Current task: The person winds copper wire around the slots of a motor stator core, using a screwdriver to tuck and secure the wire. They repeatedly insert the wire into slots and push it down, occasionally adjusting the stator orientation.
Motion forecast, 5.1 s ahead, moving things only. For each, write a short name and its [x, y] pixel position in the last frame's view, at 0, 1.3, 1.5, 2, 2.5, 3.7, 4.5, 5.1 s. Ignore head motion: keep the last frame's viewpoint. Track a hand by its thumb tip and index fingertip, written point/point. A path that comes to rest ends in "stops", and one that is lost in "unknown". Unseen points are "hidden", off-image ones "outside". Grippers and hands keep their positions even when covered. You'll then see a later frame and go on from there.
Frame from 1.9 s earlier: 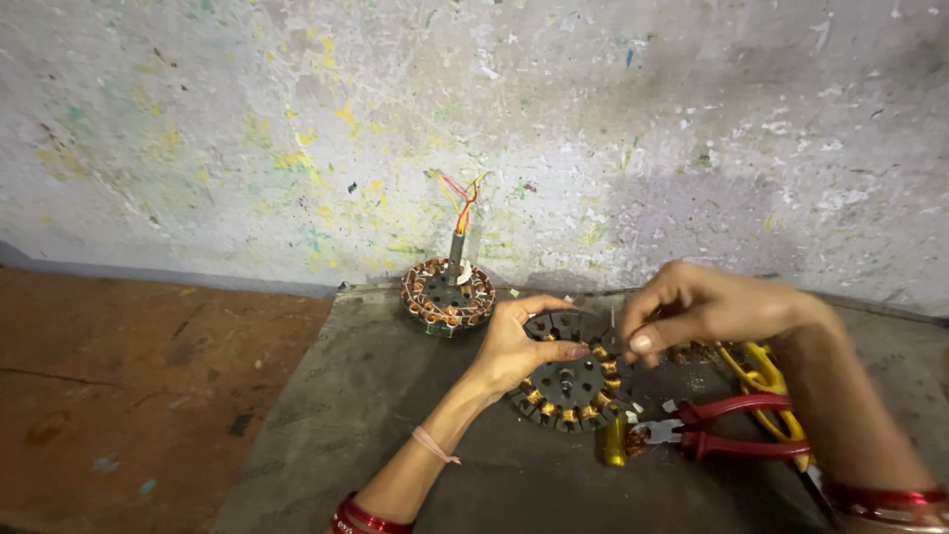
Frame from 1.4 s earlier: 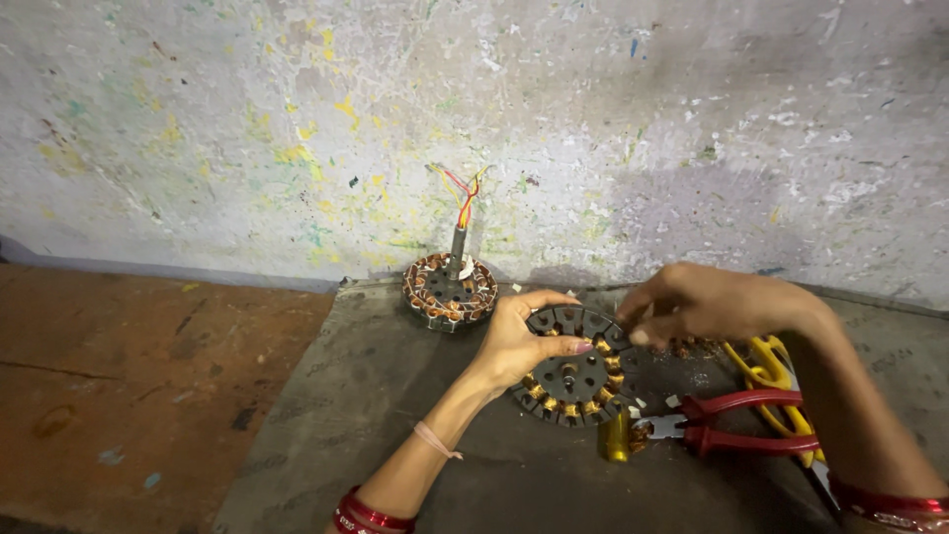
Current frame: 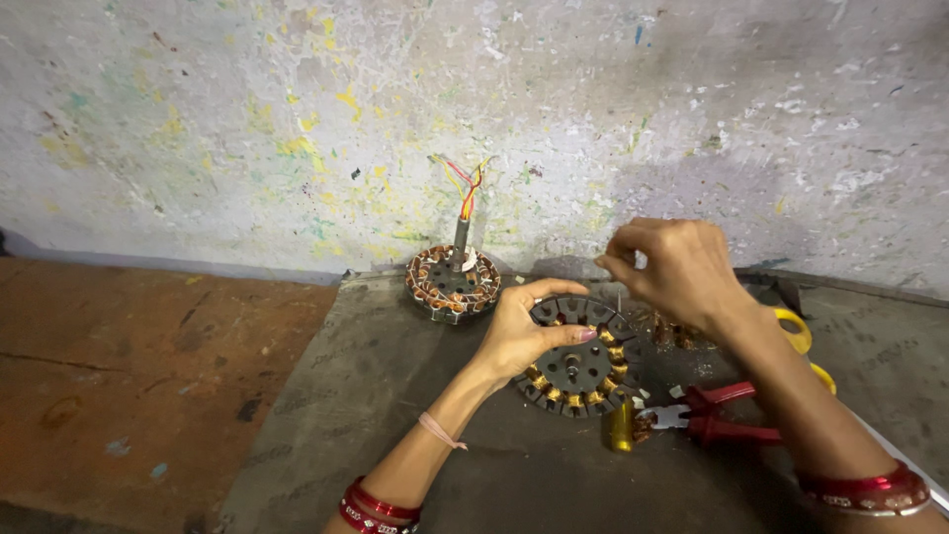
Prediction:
thin copper wire strand: [599, 267] [624, 288] [653, 313] [614, 330] [628, 293] [621, 285] [611, 293] [594, 287]
right hand: [607, 254]/[617, 260] [624, 290]/[599, 248] [663, 305]/[669, 307] [631, 321]/[615, 326] [633, 302]/[610, 281] [632, 279]/[632, 292] [612, 286]/[615, 301] [599, 280]/[567, 252]

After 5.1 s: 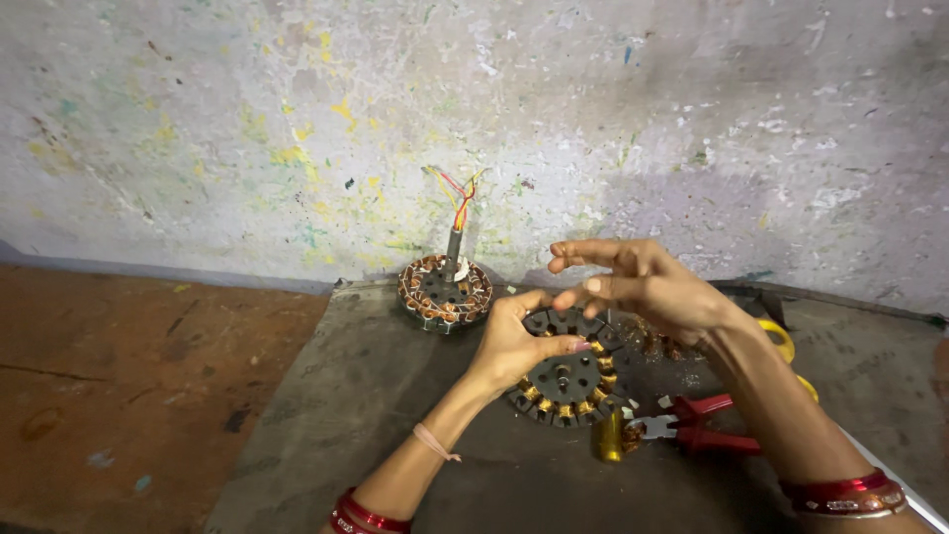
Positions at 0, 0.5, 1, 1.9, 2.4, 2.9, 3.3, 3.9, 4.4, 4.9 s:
thin copper wire strand: [584, 300] [606, 299] [614, 326] [595, 312] [600, 293] [597, 270] [580, 277] [585, 268] [594, 267] [568, 251]
left hand: [582, 348]/[571, 316] [579, 349]/[571, 319] [577, 346]/[574, 317] [579, 346]/[570, 310] [579, 346]/[580, 307] [572, 307]/[579, 298] [563, 284]/[564, 286] [581, 274]/[593, 238] [593, 272]/[593, 258] [568, 239]/[566, 224]
right hand: [589, 293]/[557, 265] [616, 299]/[602, 283] [614, 330]/[613, 325] [603, 320]/[555, 292] [603, 287]/[618, 307] [612, 264]/[603, 264] [618, 276]/[597, 263] [626, 289]/[592, 263] [611, 280]/[585, 269] [574, 298]/[566, 225]

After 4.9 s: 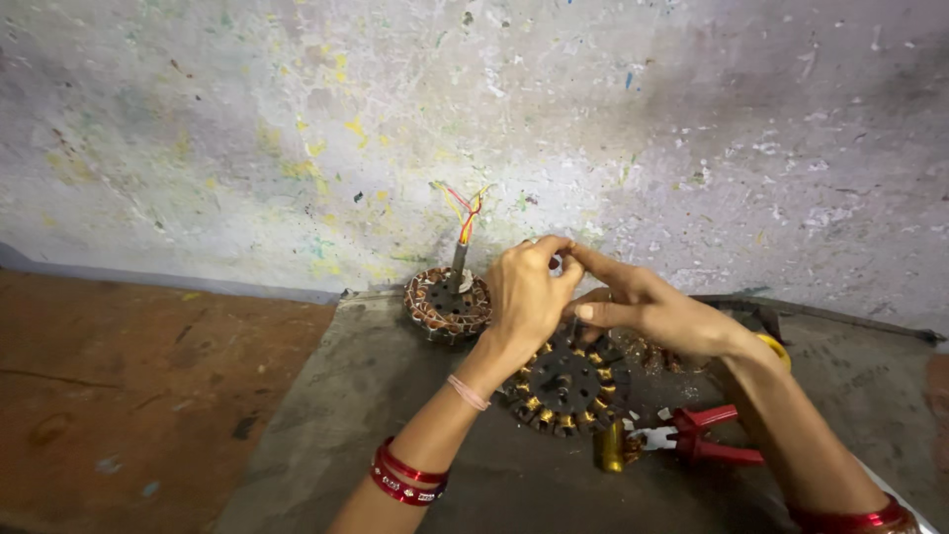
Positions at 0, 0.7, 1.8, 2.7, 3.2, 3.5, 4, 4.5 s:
thin copper wire strand: [572, 267] [589, 259] [604, 277] [592, 261] [582, 265] [583, 275] [575, 276] [572, 279]
left hand: [573, 256]/[570, 242] [579, 260]/[581, 252] [590, 304]/[594, 303] [572, 247]/[582, 246] [577, 264]/[581, 256] [576, 276]/[577, 269] [565, 260]/[566, 258] [562, 259]/[558, 256]
right hand: [578, 313]/[570, 242] [601, 270]/[603, 251] [612, 249]/[602, 267] [591, 271]/[583, 263] [595, 273]/[593, 260] [592, 280]/[588, 268] [584, 291]/[583, 286] [588, 296]/[585, 291]

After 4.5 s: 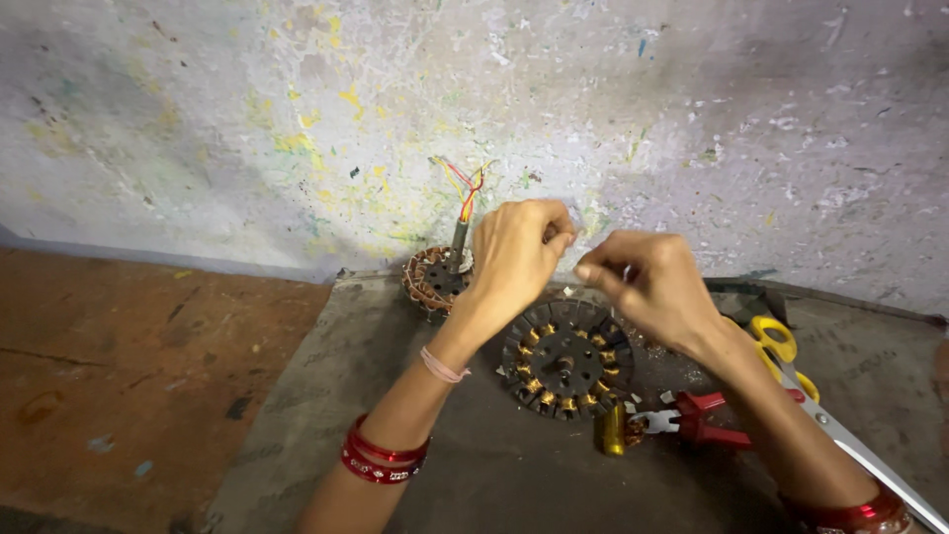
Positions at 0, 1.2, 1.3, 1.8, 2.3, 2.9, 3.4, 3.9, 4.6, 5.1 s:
thin copper wire strand: [575, 257] [597, 257] [608, 253] [578, 258] [595, 253] [595, 253] [614, 252] [599, 290] [595, 298] [623, 313]
left hand: [565, 236]/[561, 233] [601, 270]/[600, 275] [603, 263]/[602, 268] [575, 238]/[571, 240] [588, 262]/[593, 257] [590, 249]/[598, 248] [599, 294]/[616, 276] [583, 289]/[589, 263] [580, 334]/[579, 316] [578, 336]/[576, 318]
right hand: [592, 274]/[588, 269] [609, 248]/[606, 242] [617, 244]/[611, 237] [590, 277]/[586, 263] [609, 249]/[603, 237] [599, 256]/[593, 242] [624, 229]/[614, 231] [609, 299]/[602, 289] [601, 299]/[596, 306] [633, 312]/[628, 313]

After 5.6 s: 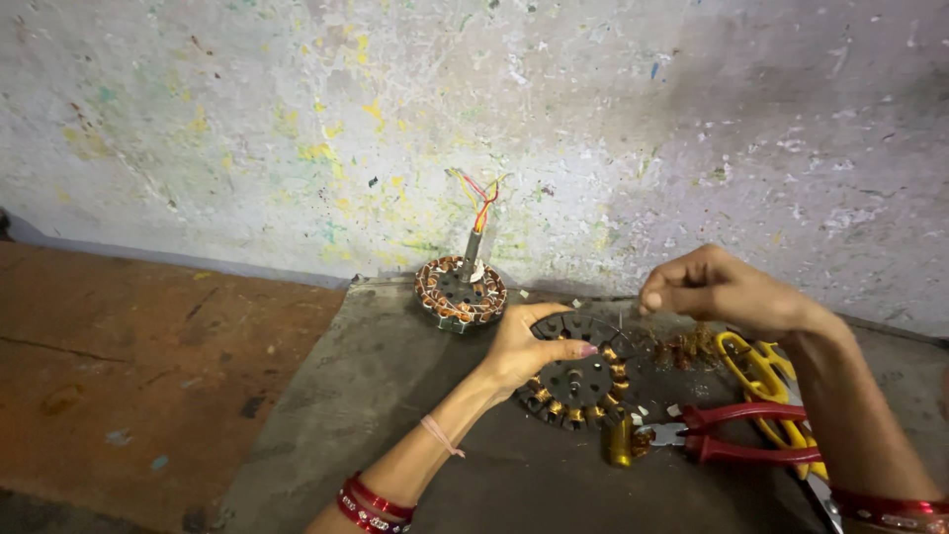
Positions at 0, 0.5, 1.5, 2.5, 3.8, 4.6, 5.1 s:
thin copper wire strand: [642, 309] [624, 311] [616, 325] [624, 370] [625, 321] [623, 324] [621, 315]
right hand: [651, 310]/[642, 320] [631, 316]/[597, 296] [629, 331]/[604, 322] [628, 378]/[619, 379] [627, 327]/[592, 298] [625, 328]/[629, 331] [623, 323]/[595, 289]

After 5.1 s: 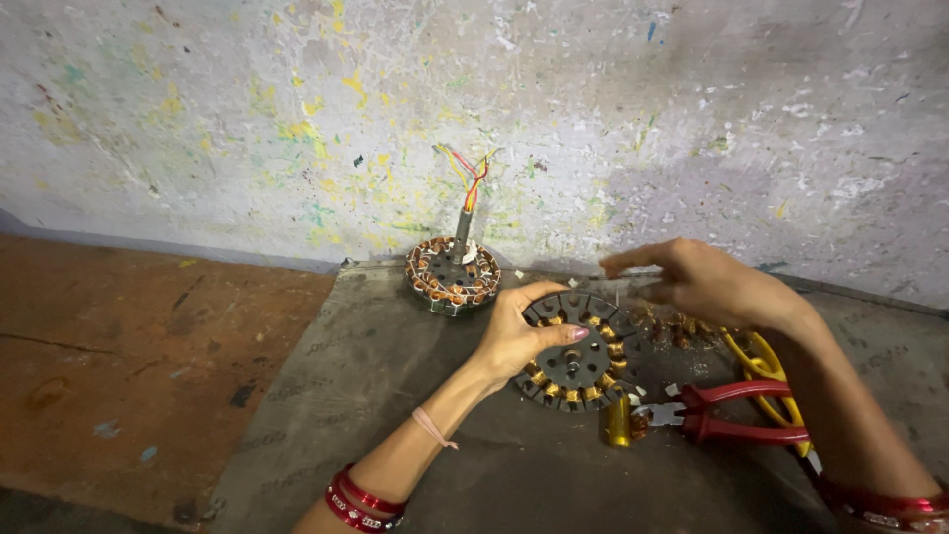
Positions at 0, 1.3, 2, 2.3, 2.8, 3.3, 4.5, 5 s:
black slotted stator core with copper coils: [572, 352] [569, 351] [544, 358] [547, 359] [548, 362] [547, 355] [554, 362] [554, 360]
thin copper wire strand: [620, 294] [614, 305] [599, 324] [614, 334] [620, 279] [661, 267] [633, 353] [617, 346]
left hand: [584, 337]/[581, 302] [575, 330]/[576, 299] [558, 327]/[563, 315] [567, 333]/[570, 319] [575, 352]/[575, 323] [571, 340]/[569, 306] [581, 352]/[578, 318] [580, 345]/[578, 318]
right hand: [622, 302]/[594, 268] [625, 314]/[621, 297] [605, 328]/[593, 316] [619, 338]/[607, 327] [630, 275]/[638, 276] [681, 264]/[681, 277] [643, 359]/[637, 351] [616, 351]/[619, 348]

